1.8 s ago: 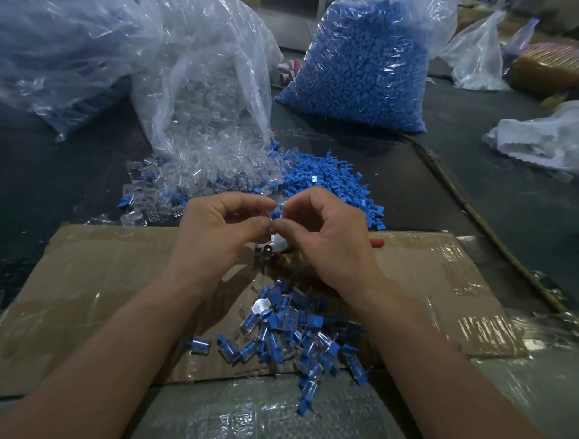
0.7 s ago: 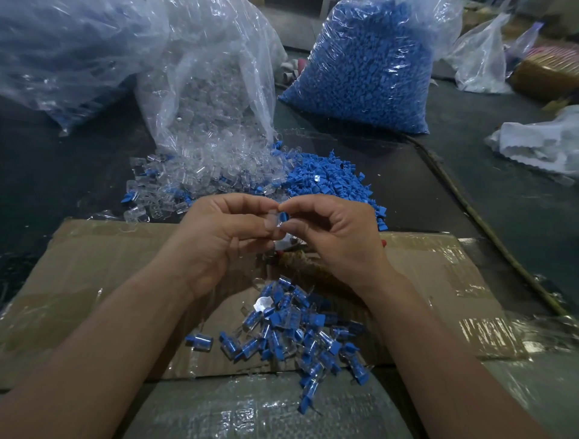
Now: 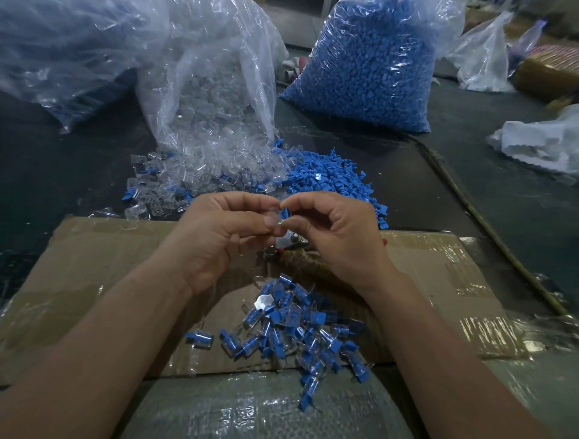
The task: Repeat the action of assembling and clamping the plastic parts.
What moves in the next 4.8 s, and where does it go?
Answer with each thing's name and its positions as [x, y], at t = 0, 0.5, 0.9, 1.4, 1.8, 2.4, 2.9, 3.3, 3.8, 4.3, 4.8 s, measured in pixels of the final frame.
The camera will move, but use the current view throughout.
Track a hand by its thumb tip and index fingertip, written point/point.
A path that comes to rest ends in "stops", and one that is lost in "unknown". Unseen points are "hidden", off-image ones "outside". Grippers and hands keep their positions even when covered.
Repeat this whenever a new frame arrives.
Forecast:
metal pliers with wrapped handle: [291, 248] [291, 248] [291, 248] [291, 248] [305, 252] [310, 237] [304, 204] [296, 210] [296, 213] [294, 213] [307, 230]
small blue plastic insert: [285, 214] [283, 217] [280, 222] [267, 206] [267, 206] [258, 196] [254, 190] [253, 189] [252, 190] [250, 190] [306, 268]
clear plastic housing: [272, 218] [276, 217] [270, 214] [262, 209] [263, 210] [254, 199] [252, 194] [257, 193] [257, 195] [255, 195] [299, 266]
left hand: [275, 231]/[287, 214] [281, 228]/[282, 216] [280, 232]/[281, 225] [266, 215]/[262, 207] [265, 217]/[263, 209] [255, 205]/[254, 197] [253, 198]/[252, 191] [255, 200]/[254, 189] [252, 197]/[254, 191] [252, 196]/[254, 191] [296, 271]/[306, 261]
right hand: [281, 220]/[277, 197] [282, 221]/[279, 204] [280, 224]/[275, 206] [316, 249]/[316, 222] [312, 279]/[310, 236] [327, 243]/[323, 232] [299, 223]/[311, 208] [292, 229]/[301, 215] [292, 232]/[298, 222] [288, 230]/[296, 218] [301, 243]/[302, 213]

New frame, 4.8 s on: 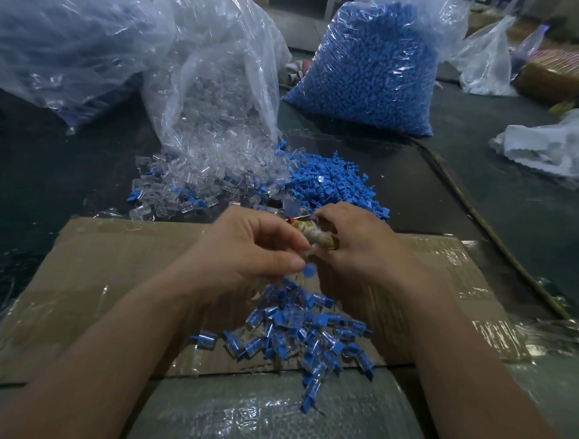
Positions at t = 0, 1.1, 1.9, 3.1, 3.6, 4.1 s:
metal pliers with wrapped handle: [310, 232] [308, 252] [294, 250] stops
small blue plastic insert: hidden hidden [306, 220] [282, 216] stops
clear plastic housing: hidden hidden [266, 211] [275, 212] [277, 215] [278, 219]
left hand: [300, 272]/[310, 263] [243, 209]/[242, 199] [268, 212]/[266, 217] [279, 217]/[276, 208] [286, 223]/[287, 214] [283, 226]/[278, 218]
right hand: [304, 245]/[305, 215] [303, 242]/[302, 233] [303, 216]/[304, 210] [282, 215]/[290, 223] [278, 212]/[288, 211] [279, 230]/[277, 193]

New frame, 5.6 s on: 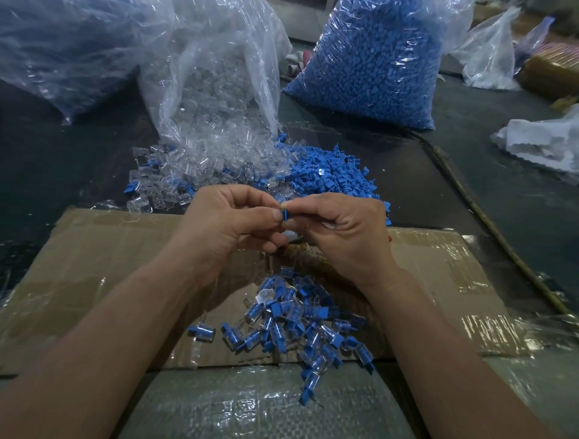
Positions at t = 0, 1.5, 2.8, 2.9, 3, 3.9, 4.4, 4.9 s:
metal pliers with wrapped handle: [295, 246] [324, 205] [306, 208] [305, 209] [306, 208] [308, 210] [310, 221] [305, 239]
small blue plastic insert: [284, 215] [260, 188] [262, 188] [264, 188] [264, 188] [263, 187] [311, 282] hidden
clear plastic housing: [279, 214] [257, 192] [266, 193] [268, 194] [268, 193] [267, 192] [304, 281] hidden
left hand: [283, 222]/[279, 214] [258, 199]/[255, 191] [262, 195]/[261, 189] [263, 196]/[263, 190] [266, 196]/[265, 190] [259, 194]/[260, 189] [312, 282]/[317, 271] [246, 195]/[256, 174]
right hand: [286, 215]/[281, 194] [334, 223]/[334, 215] [308, 230]/[309, 215] [308, 229]/[309, 214] [309, 231]/[310, 214] [309, 232]/[306, 213] [304, 240]/[312, 211] [296, 267]/[301, 213]

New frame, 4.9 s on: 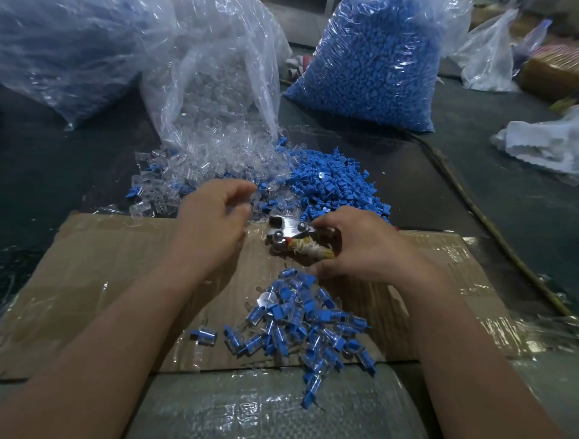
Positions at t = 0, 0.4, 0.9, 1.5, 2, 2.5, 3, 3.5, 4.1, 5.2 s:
metal pliers with wrapped handle: [306, 243] [302, 248] [304, 255] stops
small blue plastic insert: hidden hidden hidden [317, 213] [323, 199] [293, 211] [286, 212] [285, 214] [291, 216] [289, 217]
clear plastic housing: hidden hidden hidden [256, 211] [273, 213] [282, 208] [279, 212] [278, 214] stops
left hand: [247, 199]/[257, 178] [259, 213]/[266, 183] [256, 213]/[262, 193] [254, 206]/[259, 186] [281, 215]/[270, 211] [280, 216]/[286, 201] [286, 221]/[290, 209] [288, 223]/[285, 208] [292, 224]/[291, 213] [279, 219]/[286, 215]
right hand: [297, 270]/[302, 216] [296, 246]/[294, 232] [302, 234]/[296, 233] [318, 212]/[310, 199] [319, 198]/[312, 191] [291, 211]/[292, 208] [282, 218]/[285, 210] [288, 214]/[285, 202] [292, 214]/[304, 226] [287, 222]/[284, 199]

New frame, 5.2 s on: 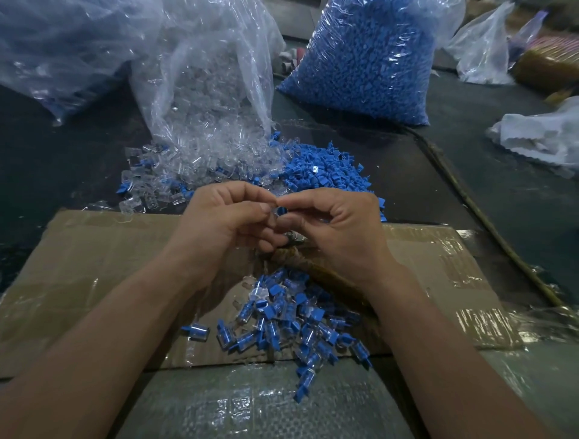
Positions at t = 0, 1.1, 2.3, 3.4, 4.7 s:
metal pliers with wrapped handle: [299, 251] [299, 251] [296, 241] [295, 201] [292, 208]
small blue plastic insert: [281, 211] [280, 213] [252, 187] [255, 183] [250, 182]
clear plastic housing: [273, 211] [274, 213] [250, 192] [260, 187] [254, 188]
left hand: [272, 213]/[278, 208] [280, 217]/[278, 209] [251, 194]/[250, 188] [256, 188]/[256, 183] [248, 188]/[251, 184]
right hand: [280, 216]/[277, 193] [278, 217]/[274, 193] [298, 260]/[290, 230] [293, 215]/[301, 206] [289, 222]/[296, 213]

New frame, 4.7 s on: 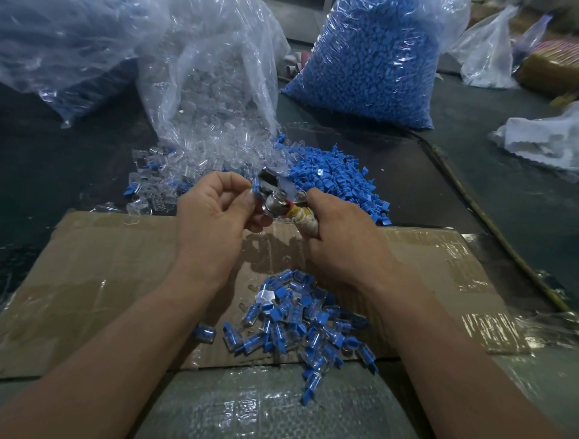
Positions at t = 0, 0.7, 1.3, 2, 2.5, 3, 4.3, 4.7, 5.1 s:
metal pliers with wrapped handle: [298, 211] [312, 228] [303, 248] [303, 253] stops
small blue plastic insert: [256, 186] [304, 256] hidden hidden hidden hidden hidden hidden hidden
clear plastic housing: [261, 191] [299, 252] hidden hidden hidden hidden hidden hidden hidden
small blue plastic insert: hidden hidden hidden hidden hidden hidden [317, 214] [300, 212] [281, 202]
left hand: [254, 191]/[258, 188] [305, 255]/[307, 253] [269, 205]/[273, 209] [243, 199]/[256, 173] [245, 203]/[260, 188] [259, 200]/[269, 199] [262, 197]/[269, 195] [258, 204]/[263, 175] [266, 206]/[265, 187]
right hand: [294, 225]/[301, 216] [292, 251]/[305, 223] [290, 269]/[290, 230] [304, 226]/[301, 222] [317, 215]/[317, 217] [308, 208]/[303, 195] [295, 223]/[302, 219] [301, 212]/[295, 207] [278, 208]/[279, 201]

